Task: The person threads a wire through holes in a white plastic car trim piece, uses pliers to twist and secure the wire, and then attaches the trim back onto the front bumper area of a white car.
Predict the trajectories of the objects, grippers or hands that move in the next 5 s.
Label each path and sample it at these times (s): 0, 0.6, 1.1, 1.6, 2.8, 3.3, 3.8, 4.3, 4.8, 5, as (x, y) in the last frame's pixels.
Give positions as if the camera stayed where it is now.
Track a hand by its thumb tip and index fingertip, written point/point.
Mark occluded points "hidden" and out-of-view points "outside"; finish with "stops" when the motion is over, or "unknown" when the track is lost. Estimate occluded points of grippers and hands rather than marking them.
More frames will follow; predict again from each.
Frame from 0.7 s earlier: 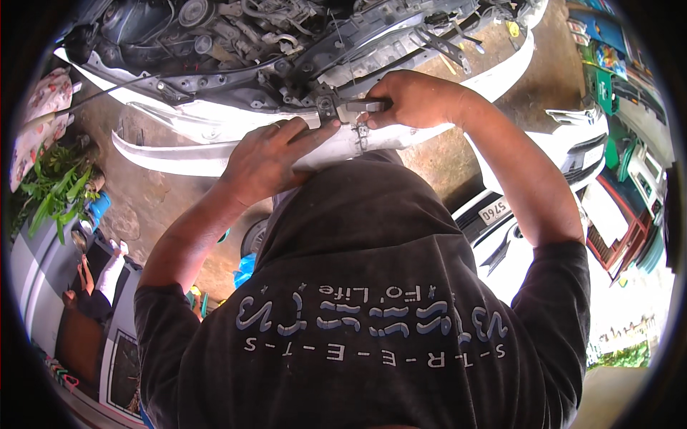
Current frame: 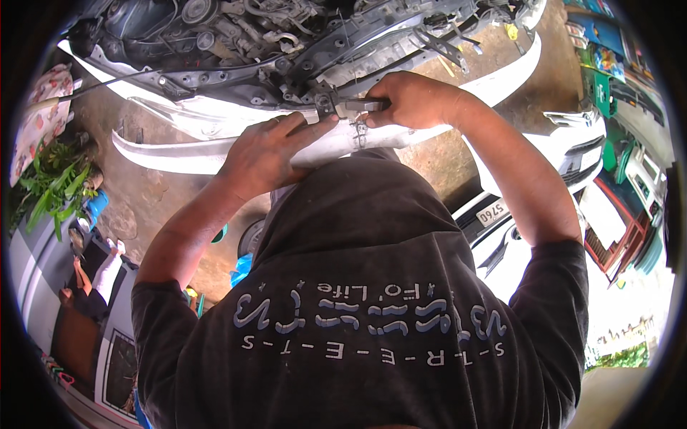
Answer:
white plastic trim half with mounting tab: (215, 158) (210, 156) (209, 151) (212, 149) (217, 93) (227, 72) (227, 72) (230, 71) (226, 78) (230, 79)
white plastic trim half with wire stitches: (481, 90) (481, 87) (483, 84) (484, 87) (475, 79) (476, 75) (476, 85) (478, 79) (437, 6) (435, 11)
left hand: (304, 174)/(335, 118) (304, 172)/(331, 115) (305, 169)/(344, 122) (305, 172)/(347, 123) (305, 99)/(332, 62) (351, 83)/(373, 59) (357, 89)/(356, 80) (357, 50)/(350, 47) (337, 34)/(328, 33) (339, 39)/(331, 39)
right hand: (367, 122)/(373, 109) (368, 118)/(373, 104) (367, 122)/(371, 102) (369, 122)/(374, 108) (383, 87)/(386, 79) (379, 91)/(381, 81) (380, 89)/(383, 78) (373, 51)/(382, 44) (349, 32)/(354, 22) (351, 33)/(357, 24)

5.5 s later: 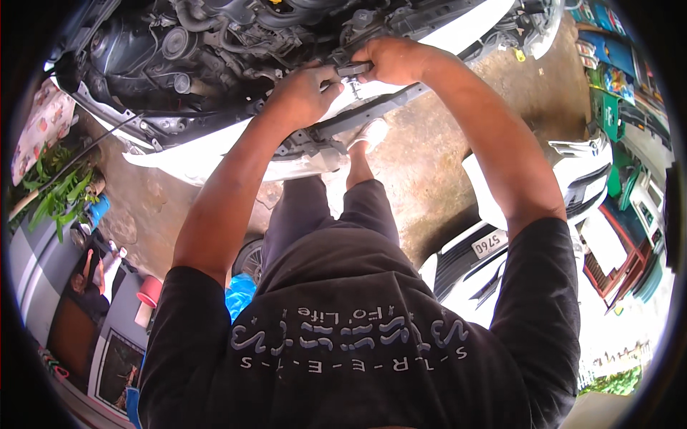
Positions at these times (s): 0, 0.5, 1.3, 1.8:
left hand: (338, 88)/(331, 83) (348, 90)/(335, 87) (350, 94)/(329, 94) (349, 97)/(326, 97)

